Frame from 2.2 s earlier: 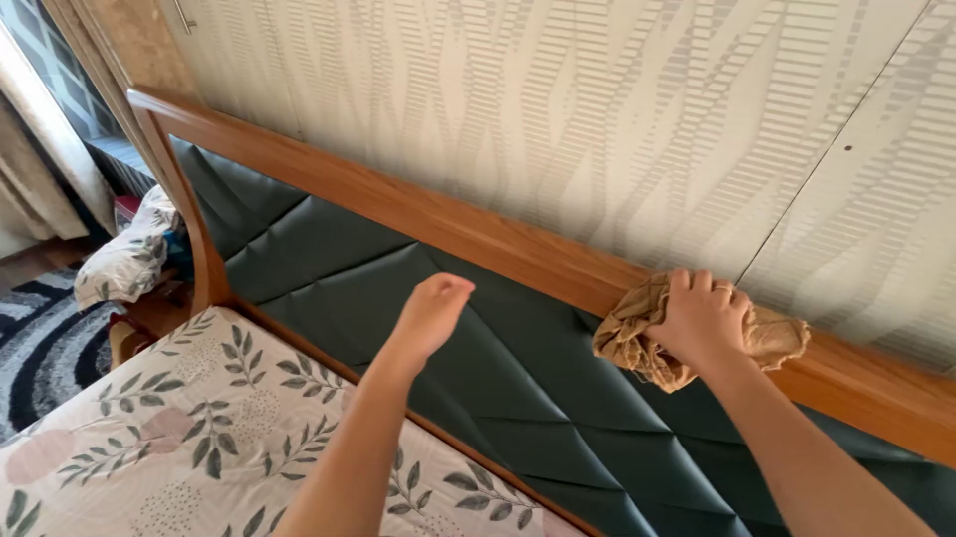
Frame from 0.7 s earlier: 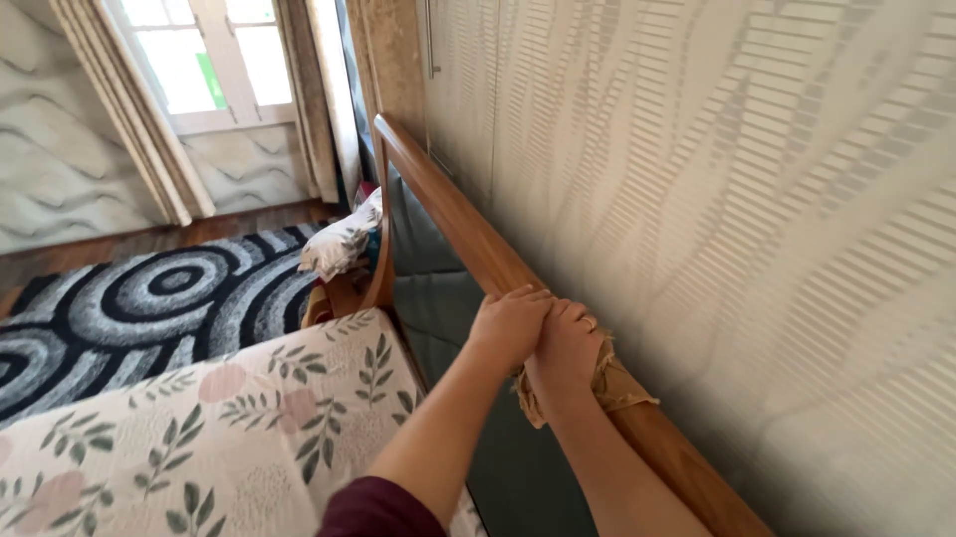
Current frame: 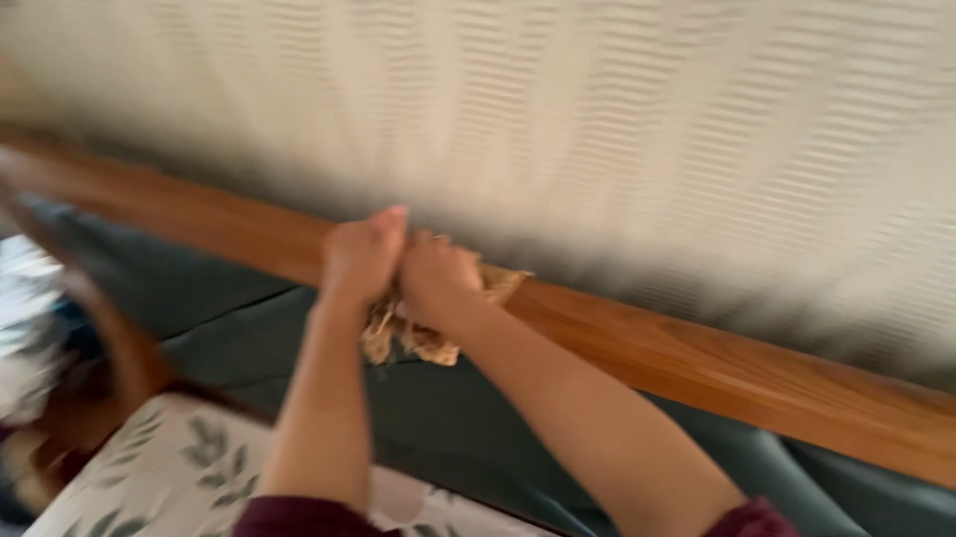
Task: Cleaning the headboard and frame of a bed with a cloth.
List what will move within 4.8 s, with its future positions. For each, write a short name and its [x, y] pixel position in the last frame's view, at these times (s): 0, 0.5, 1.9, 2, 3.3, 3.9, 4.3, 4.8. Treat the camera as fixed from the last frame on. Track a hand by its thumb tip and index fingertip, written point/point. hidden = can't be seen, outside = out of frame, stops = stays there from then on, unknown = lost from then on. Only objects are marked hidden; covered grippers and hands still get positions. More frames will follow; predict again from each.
tan cleaning cloth: [429, 316] [693, 422] [542, 347] [584, 358] [683, 359] outside outside outside
left hand: [396, 214]/[393, 226] [385, 247]/[373, 251] [499, 244]/[475, 227] [500, 244]/[476, 230] [627, 219]/[602, 234] [882, 319]/[812, 333] [900, 334]/[820, 347] [907, 321]/[836, 331]
right hand: [398, 306]/[414, 254] [697, 438]/[683, 340] [533, 351]/[546, 285] [584, 359]/[602, 289] [671, 346]/[676, 298] outside outside outside

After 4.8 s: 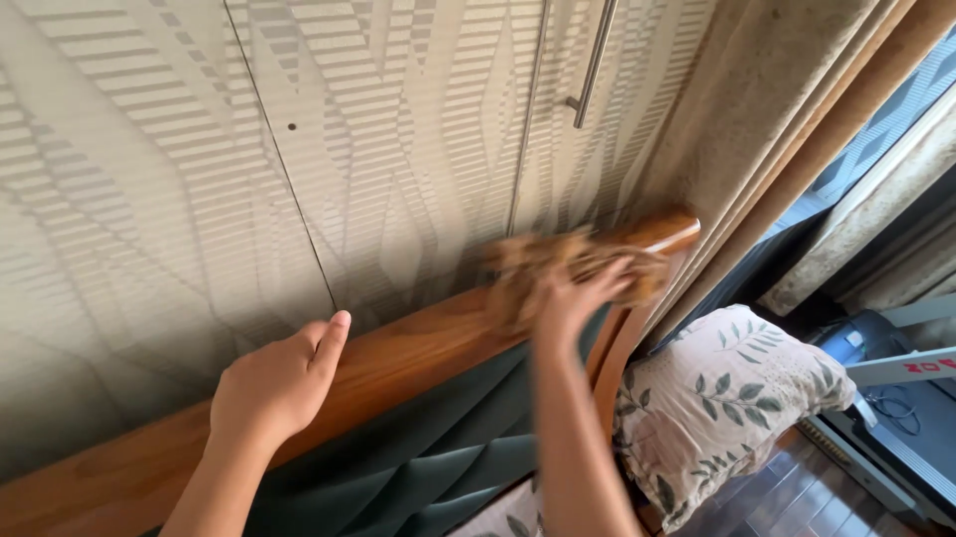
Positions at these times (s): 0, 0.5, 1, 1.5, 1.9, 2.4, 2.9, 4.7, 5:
tan cleaning cloth: [560, 272] [623, 239] [535, 291] [673, 328] [630, 380] [574, 313] [325, 433] [436, 336] [513, 366]
left hand: [343, 321]/[332, 343] [360, 313]/[330, 329] [476, 333]/[426, 326] [517, 331]/[485, 332] [529, 330]/[503, 325] [510, 314]/[497, 265] [355, 389]/[346, 345] [453, 325]/[431, 337] [534, 389]/[516, 382]
right hand: [557, 263]/[631, 256] [609, 233]/[638, 216] [564, 278]/[559, 247] [606, 339]/[617, 322] [612, 372]/[620, 359] [554, 307]/[563, 290] [293, 476]/[286, 397] unknown

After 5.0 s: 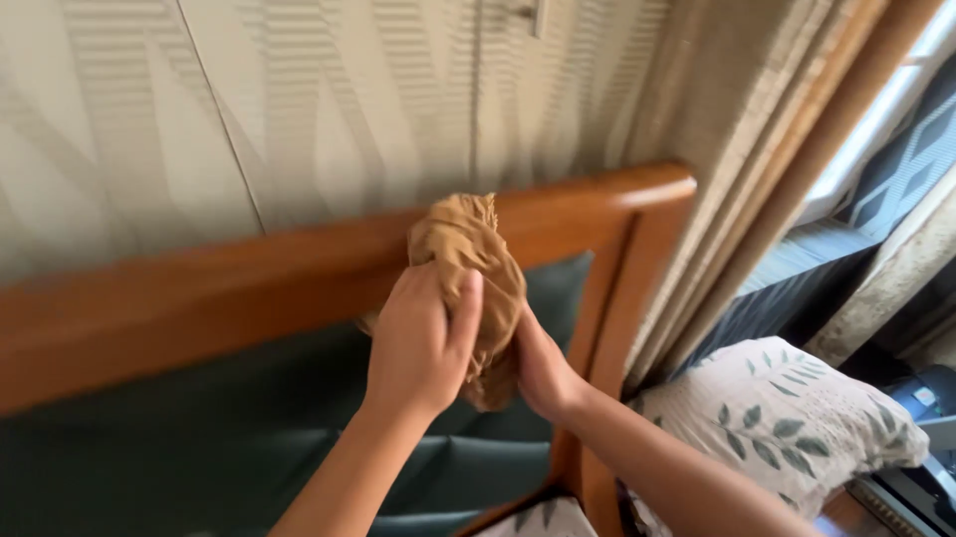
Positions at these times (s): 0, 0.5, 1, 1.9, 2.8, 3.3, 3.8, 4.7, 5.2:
tan cleaning cloth: [471, 283] [552, 361] [620, 210] [614, 266] [577, 461] [597, 499] [602, 341] [598, 496] [592, 402]
left hand: [475, 278]/[467, 288] [560, 320]/[534, 278] [518, 307]/[524, 255] [521, 318]/[529, 266] [538, 431]/[563, 393] [531, 436]/[557, 393] [538, 442]/[563, 396] [542, 437]/[565, 401] [543, 416]/[566, 372]
right hand: [514, 301]/[475, 287] [572, 314]/[542, 292] [602, 194]/[643, 171] [586, 251]/[621, 219] [552, 464]/[598, 456] [574, 482]/[589, 495] [577, 356]/[610, 335] [603, 463]/[610, 475] [609, 372]/[624, 373]

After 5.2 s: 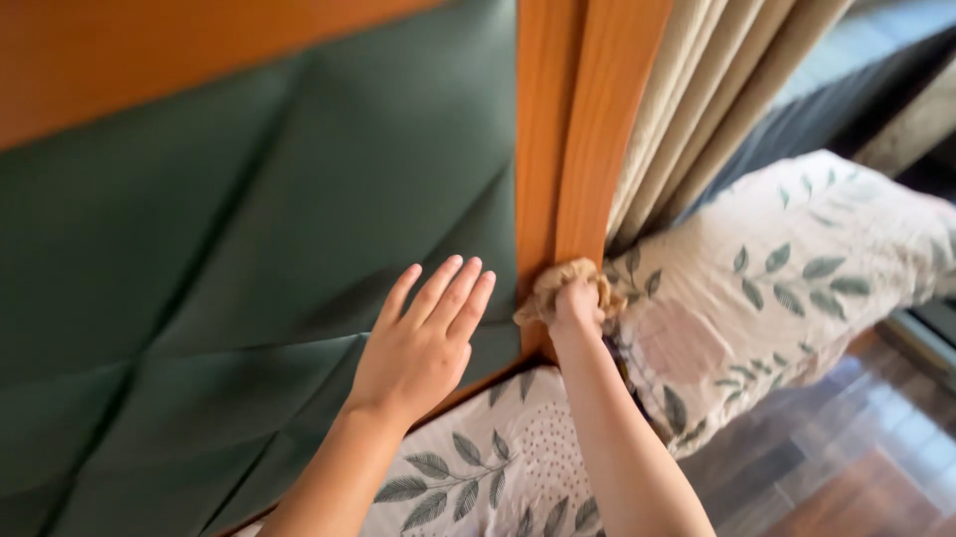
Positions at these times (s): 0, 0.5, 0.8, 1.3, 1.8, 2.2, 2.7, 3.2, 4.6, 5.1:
tan cleaning cloth: [568, 292] [501, 62] [376, 199] [139, 363] [285, 145] outside [386, 122] outside [215, 331] [56, 324]
left hand: [461, 334]/[486, 276] [310, 333]/[300, 253] [179, 381]/[138, 298] outside outside outside outside outside outside outside
right hand: [588, 255]/[611, 253] [477, 94]/[496, 30] [293, 239]/[311, 189] [192, 362]/[160, 345] [234, 193]/[188, 133] outside [362, 176]/[323, 133] outside [141, 369]/[100, 327] [5, 371]/outside

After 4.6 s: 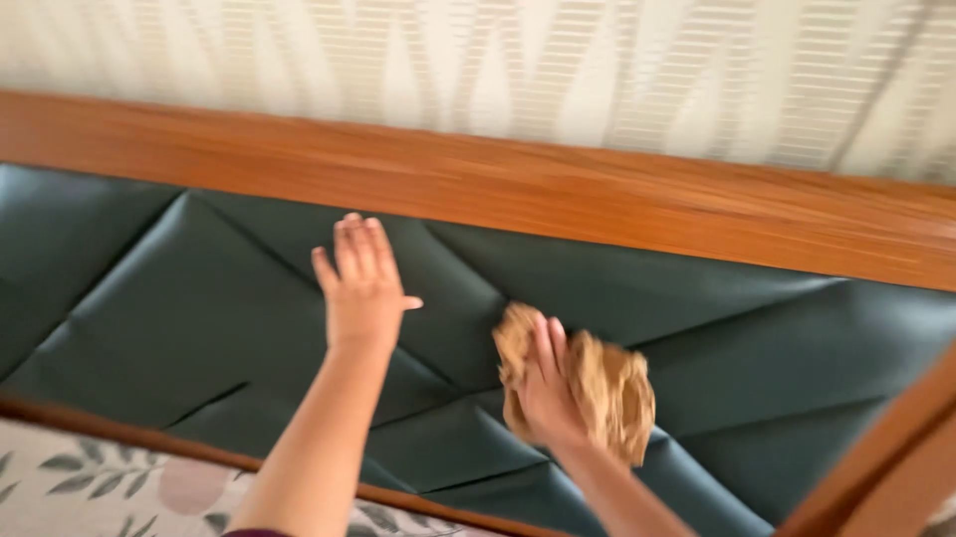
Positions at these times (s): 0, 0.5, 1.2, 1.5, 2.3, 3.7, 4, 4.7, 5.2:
tan cleaning cloth: [580, 385] [523, 325] [479, 292] [332, 240] [455, 389] [419, 433] [431, 432] [424, 433] [384, 452]
left hand: [419, 306]/[369, 223] [406, 288]/[382, 229] [269, 313]/[246, 260] [250, 308]/[201, 250] [240, 374]/[238, 336] [366, 392]/[403, 385] [371, 391]/[407, 379] [345, 413]/[398, 411] [326, 399]/[361, 395]
right hand: [521, 377]/[521, 337] [481, 334]/[474, 280] [441, 294]/[427, 235] [277, 267]/[257, 181] [409, 404]/[413, 346] [456, 432]/[428, 436] [438, 480]/[400, 491] [443, 392]/[402, 399] [503, 384]/[471, 387]

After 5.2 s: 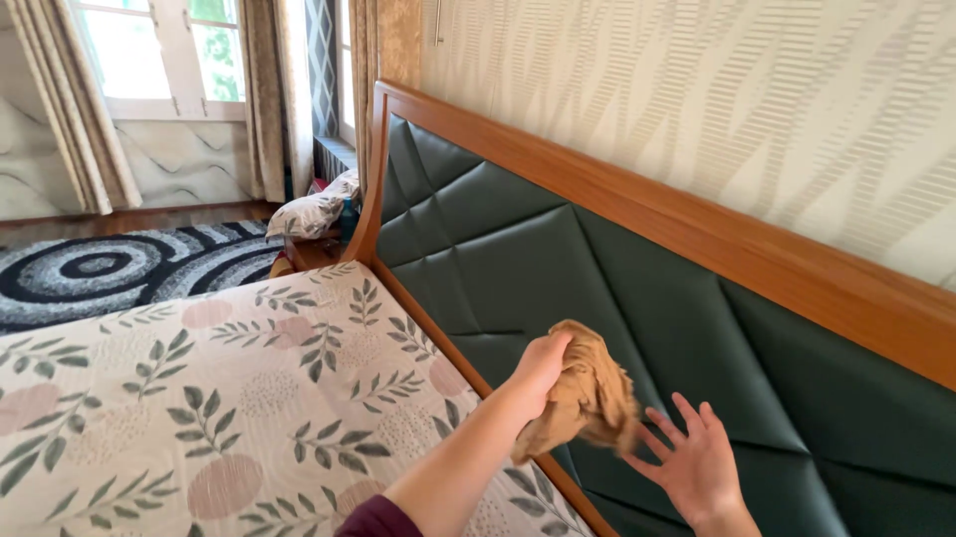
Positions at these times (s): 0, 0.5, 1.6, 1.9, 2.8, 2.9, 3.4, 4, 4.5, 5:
tan cleaning cloth: [583, 395] [574, 451] [545, 239] [485, 271] [587, 237] [591, 271] [643, 445] [541, 259] [509, 348] [571, 438]
left hand: [569, 335]/[588, 350] [591, 421]/[590, 422] [445, 326]/[445, 319] [411, 325]/[412, 316] [468, 316]/[466, 305] [476, 317]/[473, 306] [470, 332]/[468, 322] [452, 351]/[452, 342] [418, 354]/[418, 349] [422, 359]/[423, 353]
right hand: [704, 404]/[669, 401] [623, 420]/[580, 410] [528, 247]/[539, 217] [475, 274]/[474, 250] [578, 252]/[576, 222] [586, 286]/[584, 258] [646, 456]/[631, 429] [527, 269]/[533, 238] [508, 356]/[502, 336] [581, 457]/[579, 432]

